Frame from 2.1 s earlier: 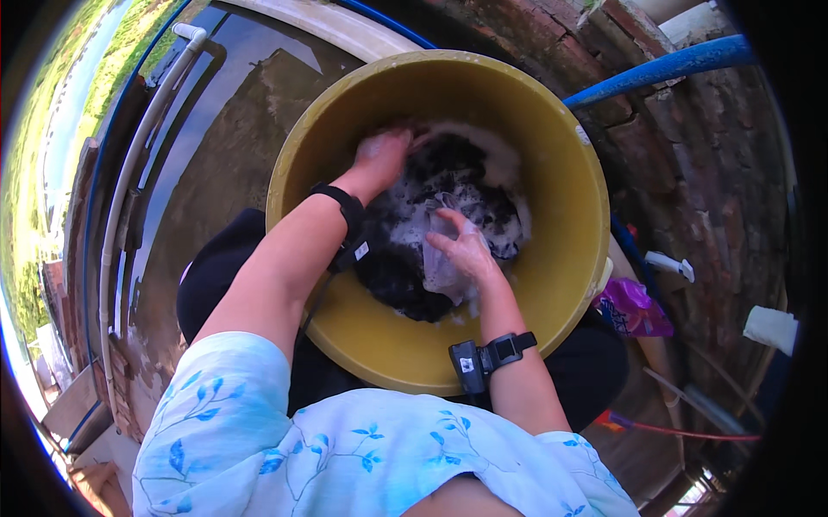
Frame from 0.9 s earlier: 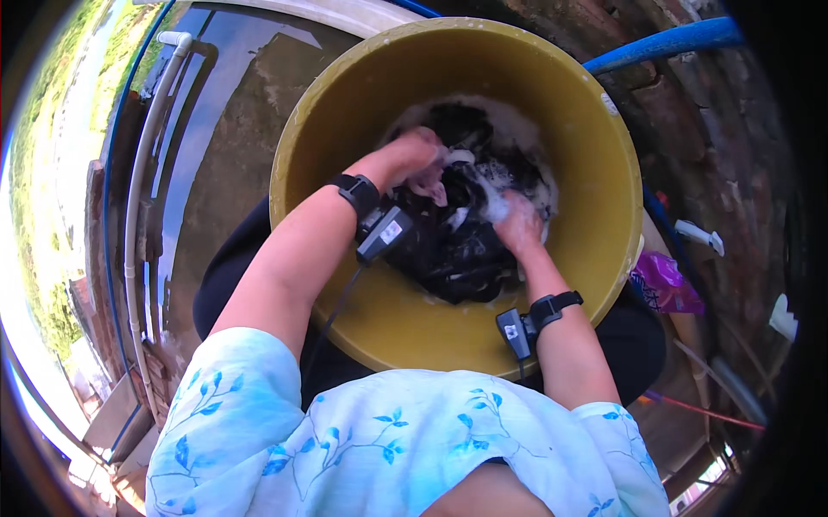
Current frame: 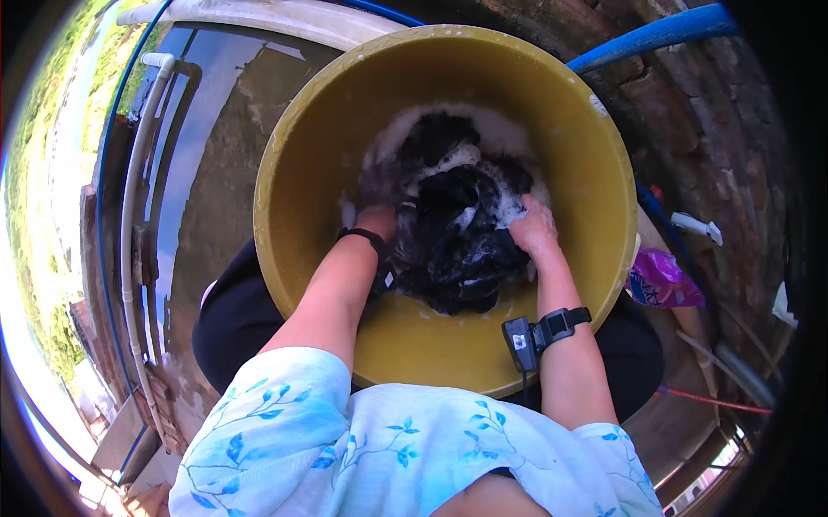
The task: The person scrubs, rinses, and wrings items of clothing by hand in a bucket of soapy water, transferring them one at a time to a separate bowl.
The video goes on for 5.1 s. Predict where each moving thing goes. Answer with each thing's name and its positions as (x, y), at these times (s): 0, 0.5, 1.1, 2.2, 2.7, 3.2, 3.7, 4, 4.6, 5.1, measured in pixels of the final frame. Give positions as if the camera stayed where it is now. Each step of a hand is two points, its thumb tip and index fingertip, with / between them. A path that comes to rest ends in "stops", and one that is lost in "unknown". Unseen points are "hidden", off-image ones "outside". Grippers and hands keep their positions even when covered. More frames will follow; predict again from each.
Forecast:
small dusty-pink garment: hidden hidden (408, 137) (463, 193) (466, 193) (208, 109) (243, 352) stops
black garment: (455, 235) (458, 238) (450, 235) (450, 235) (450, 235) (470, 211) (468, 204) (451, 219) (533, 203) (466, 171)
left hand: (386, 195)/(381, 185) (379, 169)/(378, 165) (410, 155)/(409, 142) (492, 227)/(479, 215) (501, 198)/(479, 210) (125, 101)/(143, 92) (133, 266)/(137, 256) (354, 137)/(355, 126) (501, 350)/(504, 65) (415, 194)/(396, 160)
right hand: (517, 217)/(522, 194) (510, 218)/(514, 193) (489, 172)/(488, 157) (484, 179)/(452, 165) (495, 188)/(446, 180) (534, 184)/(531, 170) (519, 213)/(514, 205) (486, 199)/(485, 186) (744, 192)/(716, 80) (560, 140)/(563, 119)

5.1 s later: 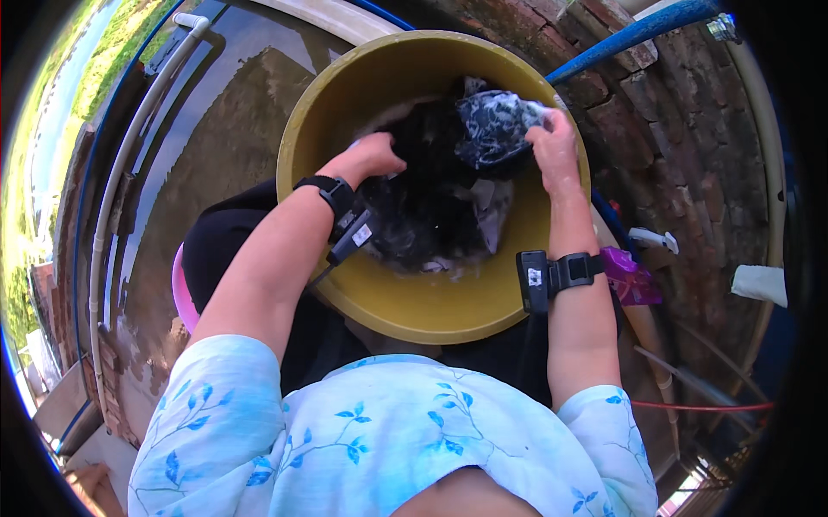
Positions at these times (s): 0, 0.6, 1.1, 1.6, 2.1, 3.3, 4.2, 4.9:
black garment: (446, 162) (426, 204) (424, 197) (501, 139) (572, 92) (528, 129) (511, 150) (459, 181)
left hand: (404, 165)/(391, 139) (428, 270)/(424, 255) (425, 244)/(419, 226) (471, 196)/(472, 183) (524, 172)/(532, 157) (502, 148)/(492, 117) (455, 136)/(451, 133) (418, 186)/(411, 156)
right hand: (527, 127)/(530, 114) (427, 183)/(468, 155) (467, 181)/(474, 152) (540, 165)/(532, 128) (673, 152)/(668, 128) (551, 112)/(544, 108) (562, 132)/(544, 129) (529, 167)/(516, 158)

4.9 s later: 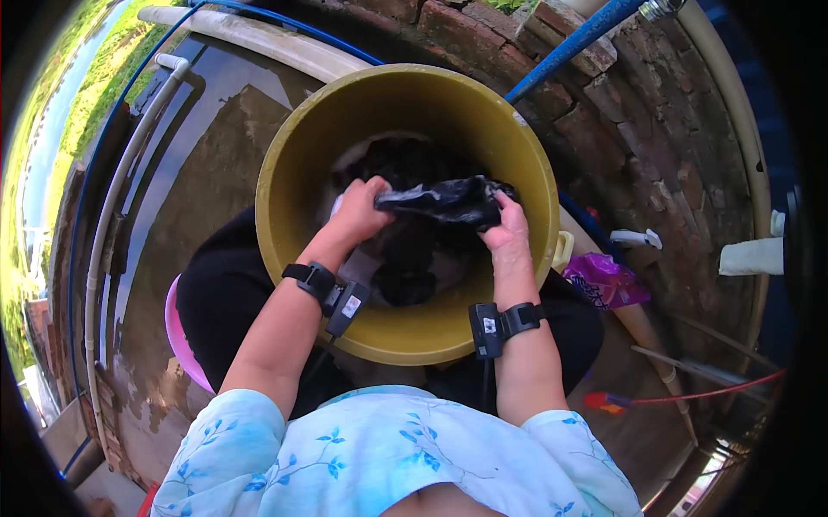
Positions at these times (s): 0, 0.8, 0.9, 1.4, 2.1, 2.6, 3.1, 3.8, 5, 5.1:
left hand: (390, 215)/(382, 187) (394, 188)/(398, 180) (394, 178)/(402, 168) (429, 196)/(423, 198) (479, 234)/(470, 235) (441, 195)/(439, 203) (464, 199)/(450, 200) (447, 149)/(456, 165) (476, 220)/(461, 230) (435, 177)/(426, 190)
right hand: (498, 186)/(485, 178) (477, 182)/(460, 176) (467, 185)/(452, 179) (431, 194)/(418, 195) (470, 219)/(457, 219) (449, 197)/(434, 196) (457, 191)/(437, 188) (463, 178)/(436, 177) (440, 201)/(419, 194) (428, 198)/(405, 194)

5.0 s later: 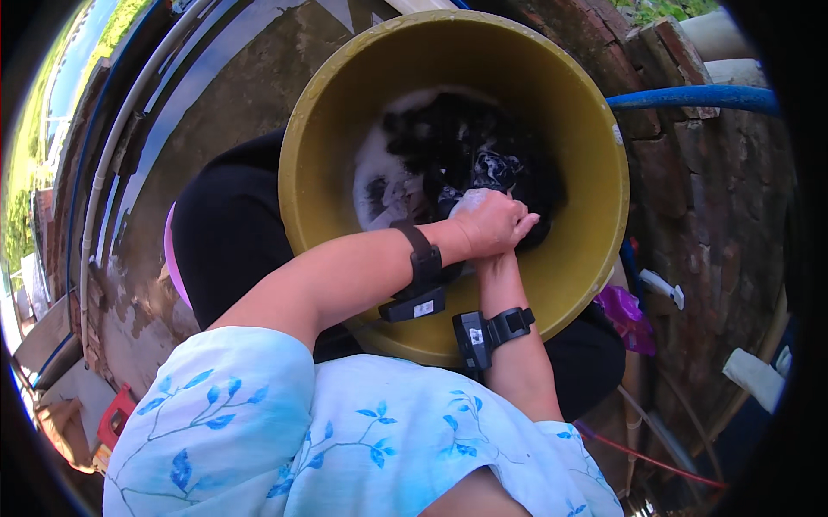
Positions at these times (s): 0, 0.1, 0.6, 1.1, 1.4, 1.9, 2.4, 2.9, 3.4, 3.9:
black garment: (494, 181) (483, 188) (466, 152) (477, 174) (481, 186) (469, 196) (493, 171) (524, 139) (450, 165) (485, 176)
left hand: (532, 219)/(510, 222) (503, 154)/(486, 164) (441, 87)/(445, 89) (513, 181)/(495, 188) (487, 155)/(471, 162) (431, 197)/(458, 184) (467, 206)/(461, 173) (497, 73)/(519, 64) (506, 194)/(499, 191) (538, 187)/(511, 161)
right hand: (497, 181)/(476, 164) (485, 173)/(461, 160) (528, 185)/(499, 175) (490, 177)/(474, 162) (475, 185)/(462, 169) (488, 188)/(479, 195) (519, 155)/(505, 142) (623, 164)/(607, 144) (509, 198)/(498, 178) (545, 160)/(525, 141)

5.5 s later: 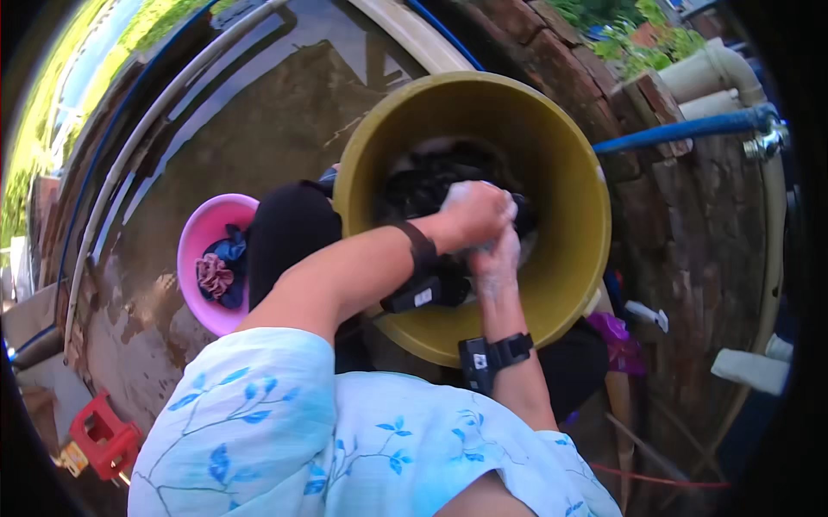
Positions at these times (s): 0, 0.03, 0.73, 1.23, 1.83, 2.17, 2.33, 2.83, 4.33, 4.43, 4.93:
black garment: (472, 207) (450, 203) (484, 216) (478, 220) (477, 220) (490, 223) (493, 217) (474, 212) (491, 216) (484, 212) (461, 207)
left hand: (536, 263)/(521, 258) (525, 239)/(511, 239) (505, 176)/(501, 175) (516, 230)/(494, 237) (497, 243)/(490, 236) (526, 242)/(513, 242) (518, 220)/(502, 220) (492, 186)/(492, 181) (515, 228)/(498, 228) (506, 198)/(490, 201) (459, 185)/(468, 161)
right hand: (501, 212)/(489, 204) (505, 211)/(492, 203) (500, 216)/(503, 211) (510, 218)/(493, 204) (516, 223)/(488, 215) (513, 223)/(502, 215) (507, 219)/(495, 211) (500, 216)/(493, 216) (511, 208)/(495, 196) (506, 201)/(494, 189) (472, 199)/(448, 195)

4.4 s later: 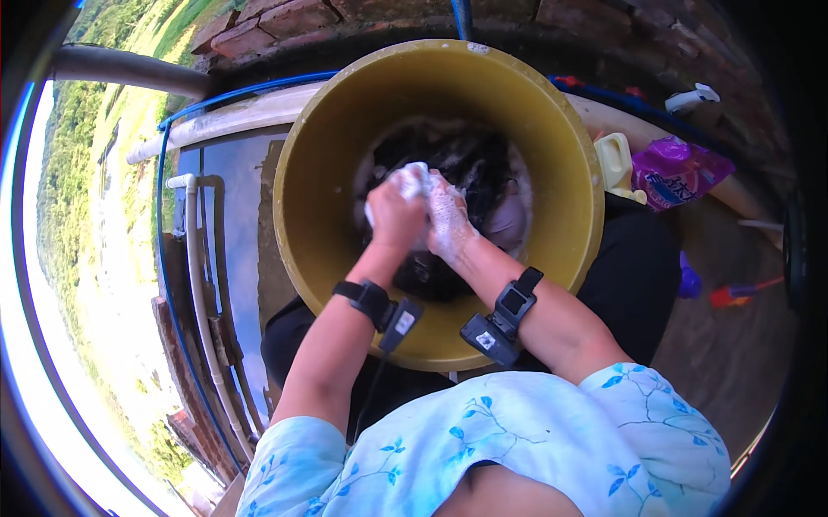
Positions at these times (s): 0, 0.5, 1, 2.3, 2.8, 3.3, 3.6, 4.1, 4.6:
black garment: (420, 200) (408, 212) (431, 203) (387, 185) (430, 166) (403, 167) (444, 177) (435, 198) (416, 184)
left hand: (417, 175)/(414, 188) (382, 204)/(371, 177) (409, 200)/(407, 205) (357, 152)/(351, 157) (475, 240)/(456, 239) (360, 144)/(363, 142) (480, 206)/(463, 215) (407, 142)/(419, 144) (468, 202)/(452, 195)
right hand: (431, 167)/(410, 172) (410, 195)/(392, 212) (412, 183)/(410, 187) (399, 156)/(387, 151) (466, 159)/(470, 139) (454, 153)/(440, 173) (456, 176)/(431, 176) (435, 139)/(418, 141) (430, 140)/(407, 157)

